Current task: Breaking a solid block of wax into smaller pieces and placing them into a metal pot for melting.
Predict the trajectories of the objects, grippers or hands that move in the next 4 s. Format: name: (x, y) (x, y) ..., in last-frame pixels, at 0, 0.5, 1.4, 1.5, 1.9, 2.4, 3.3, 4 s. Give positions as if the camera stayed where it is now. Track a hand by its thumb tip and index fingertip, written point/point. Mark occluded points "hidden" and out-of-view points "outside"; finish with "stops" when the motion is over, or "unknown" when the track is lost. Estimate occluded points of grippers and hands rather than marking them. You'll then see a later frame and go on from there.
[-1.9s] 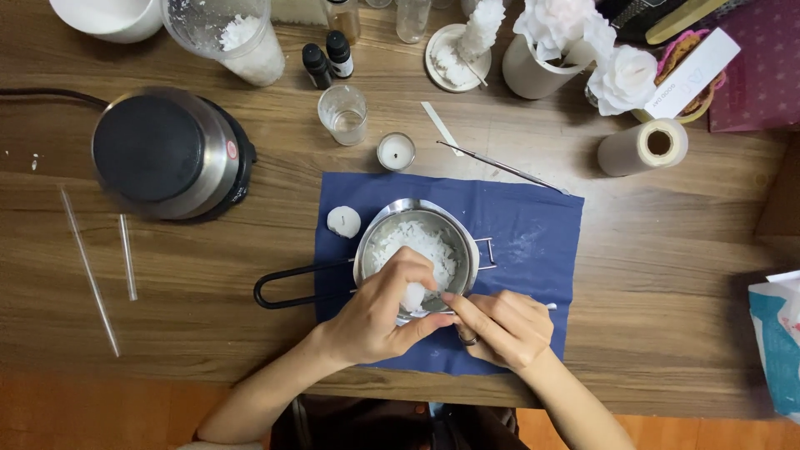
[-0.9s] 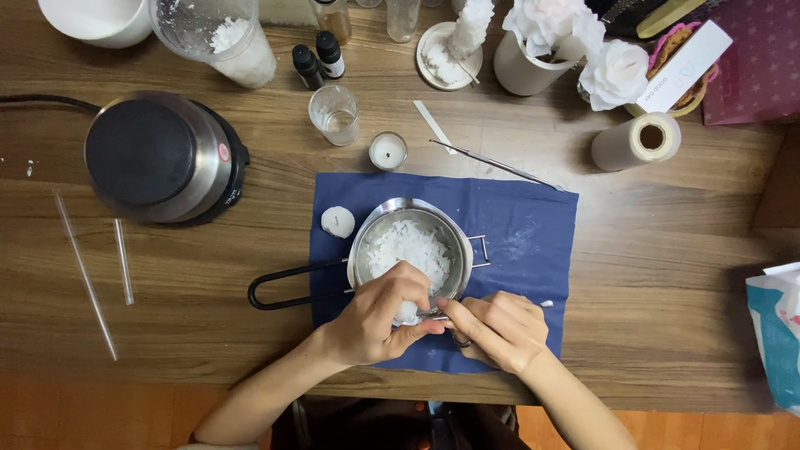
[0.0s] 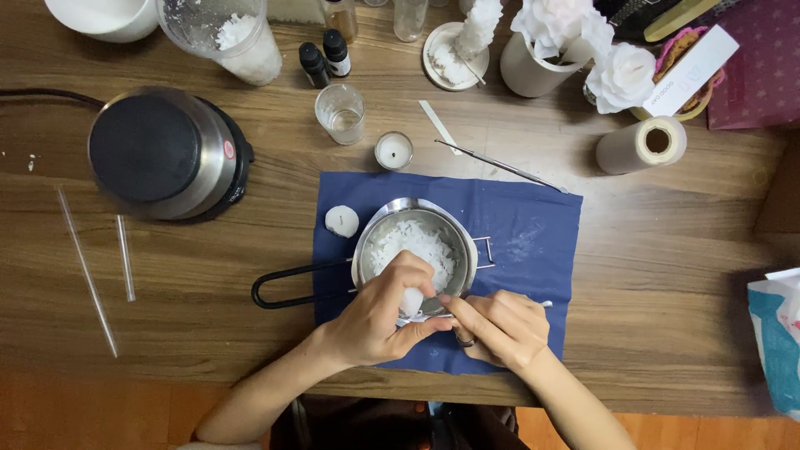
double-ended metal spatula: (478, 311) (482, 314) (482, 313) (482, 314) (482, 315) (479, 311) (511, 298) (478, 309)
left hand: (451, 316)/(432, 292) (447, 334)/(429, 310) (444, 332)/(427, 315) (444, 331)/(427, 315) (444, 332)/(428, 316) (451, 317)/(433, 314) (420, 293)/(439, 273) (447, 328)/(430, 293)
right hand: (456, 315)/(446, 304) (464, 324)/(444, 305) (459, 322)/(445, 303) (463, 339)/(448, 304) (460, 317)/(446, 302) (456, 314)/(447, 303) (476, 301)/(476, 288) (460, 314)/(442, 296)

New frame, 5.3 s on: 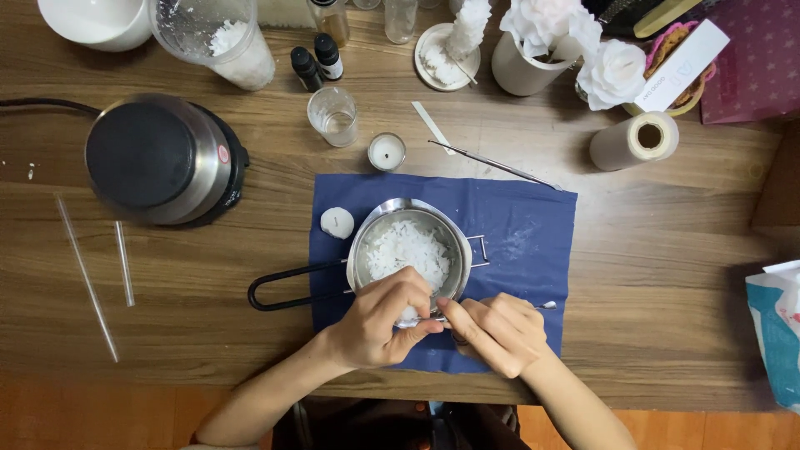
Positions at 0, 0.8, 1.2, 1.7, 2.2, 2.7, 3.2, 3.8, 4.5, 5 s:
white wax chunk: (408, 315) (389, 297) (400, 289) (417, 283) (410, 301) (412, 310) (415, 324) (412, 328) (407, 330) (407, 332)
double-ended metal spatula: (481, 314) (500, 297) (498, 294) (492, 296) (487, 307) (485, 308) (485, 311) stops
left hand: (438, 326)/(422, 317) (419, 285)/(420, 289) (413, 306)/(427, 275) (418, 293)/(447, 255) (452, 322)/(444, 291) (454, 331)/(442, 300) (452, 333)/(441, 312) (450, 332)/(432, 321) (445, 323)/(423, 334) (443, 325)/(414, 337)
right hand: (456, 318)/(442, 300) (463, 291)/(458, 282) (470, 297)/(465, 281) (467, 297)/(456, 280) (460, 312)/(450, 293) (455, 317)/(446, 302) (455, 318)/(446, 305) (458, 324)/(448, 305) stops

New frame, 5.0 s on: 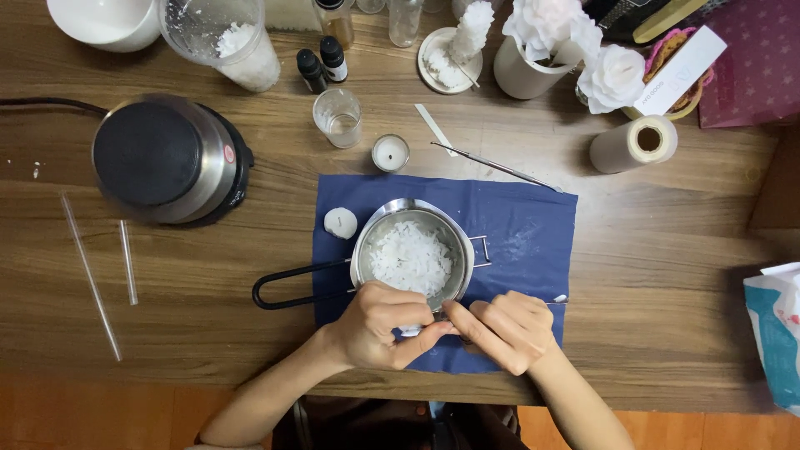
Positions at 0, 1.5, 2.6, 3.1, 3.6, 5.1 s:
white wax chunk: (410, 330) (395, 303) (411, 277) (414, 270) (412, 281) (415, 295)
double-ended metal spatula: (490, 314) (504, 302) (499, 289) (496, 289) (483, 299) (493, 308)
left hand: (447, 323)/(417, 335) (437, 303)/(438, 290) (417, 285)/(414, 273) (421, 280)/(441, 252) (446, 309)/(438, 269) (450, 307)/(434, 295)
right hand: (457, 323)/(449, 301) (473, 302)/(463, 286) (478, 288)/(464, 274) (477, 285)/(457, 275) (460, 302)/(452, 287) (464, 308)/(454, 293)

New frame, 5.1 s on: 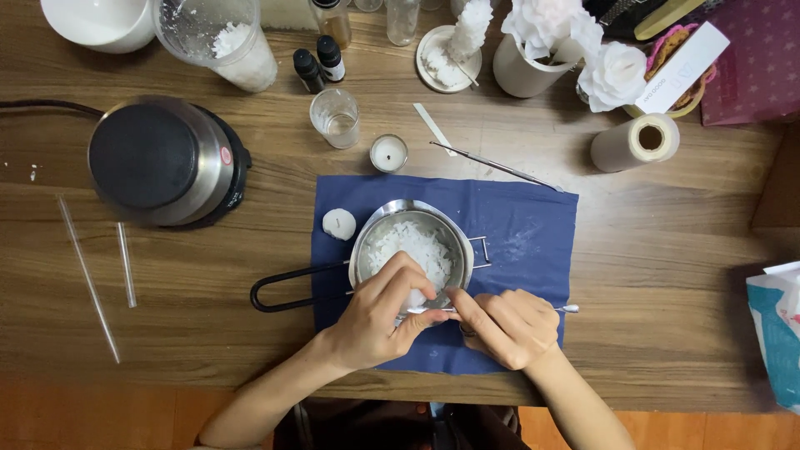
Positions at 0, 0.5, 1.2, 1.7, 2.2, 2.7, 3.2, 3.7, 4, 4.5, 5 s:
white wax chunk: (414, 297) (414, 302) (413, 307) (409, 309) (407, 308) (404, 306) (386, 292) (406, 281) (403, 283) (412, 284) (410, 293)
double-ended metal spatula: (492, 310) (492, 311) (492, 309) (490, 306) (490, 304) (491, 303) (502, 295) (501, 294) (496, 297) (494, 295) (489, 302)
left hand: (449, 310)/(433, 297) (450, 309)/(433, 303) (448, 307)/(431, 307) (446, 304)/(429, 308) (443, 300)/(426, 307) (442, 295)/(424, 304) (424, 278)/(416, 291) (421, 287)/(436, 264) (431, 296)/(422, 275) (439, 305)/(441, 266) (449, 311)/(430, 287)
right hand: (463, 310)/(453, 295) (464, 312)/(454, 295) (461, 317)/(451, 291) (462, 311)/(450, 291) (459, 317)/(450, 290) (464, 301)/(451, 283) (470, 290)/(467, 276) (472, 299)/(467, 277) (471, 301)/(458, 273) (466, 295)/(455, 276) (455, 309)/(449, 289)

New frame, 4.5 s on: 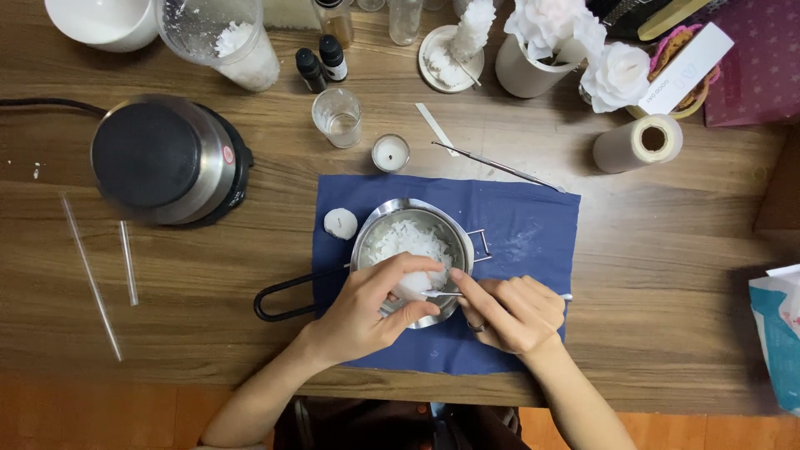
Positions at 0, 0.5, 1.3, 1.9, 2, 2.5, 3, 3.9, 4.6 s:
white wax chunk: (412, 284) (411, 293) (411, 323) (414, 299) (414, 302) (416, 312) (414, 318) (407, 313) (406, 287)
double-ended metal spatula: (495, 295) (490, 302) (492, 309) (492, 306) (493, 308) (492, 312) (492, 311) (493, 303) (506, 294)
left hand: (439, 304)/(442, 265) (450, 310)/(431, 287) (450, 318)/(430, 323) (449, 316)/(431, 298) (449, 320)/(434, 300) (450, 321)/(430, 315) (450, 318)/(426, 322) (447, 315)/(428, 308) (427, 292)/(440, 267)
right hand: (467, 295)/(456, 276) (456, 309)/(450, 289) (460, 319)/(456, 303) (462, 312)/(457, 300) (465, 312)/(458, 303) (465, 315)/(456, 306) (464, 318)/(454, 306) (461, 306)/(458, 293) (471, 297)/(468, 278)

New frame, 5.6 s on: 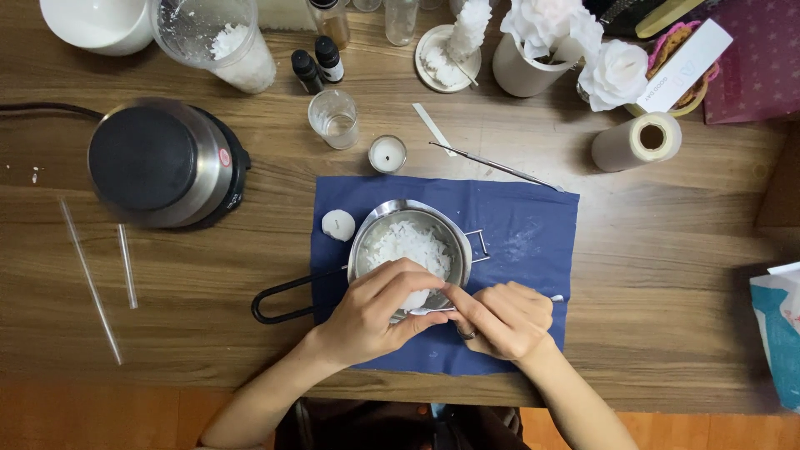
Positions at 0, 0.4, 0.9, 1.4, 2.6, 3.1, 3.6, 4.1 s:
white wax chunk: (415, 299) (417, 293) (418, 306) (417, 308) (394, 285) (382, 271) (397, 270) (398, 273)
double-ended metal spatula: (486, 305) (486, 304) (490, 311) (490, 312) (488, 308) (484, 299) (492, 360) (478, 363)
left hand: (449, 312)/(449, 282) (449, 316)/(446, 275) (450, 315)/(445, 297) (446, 308)/(438, 305) (426, 288)/(417, 279) (387, 276)/(398, 263) (406, 282)/(407, 260) (407, 285)/(409, 261)
right hand: (456, 309)/(448, 288) (455, 307)/(446, 289) (460, 314)/(451, 294) (461, 314)/(452, 295) (444, 324)/(446, 302) (440, 300)/(437, 293) (460, 369)/(454, 358) (455, 362)/(439, 356)

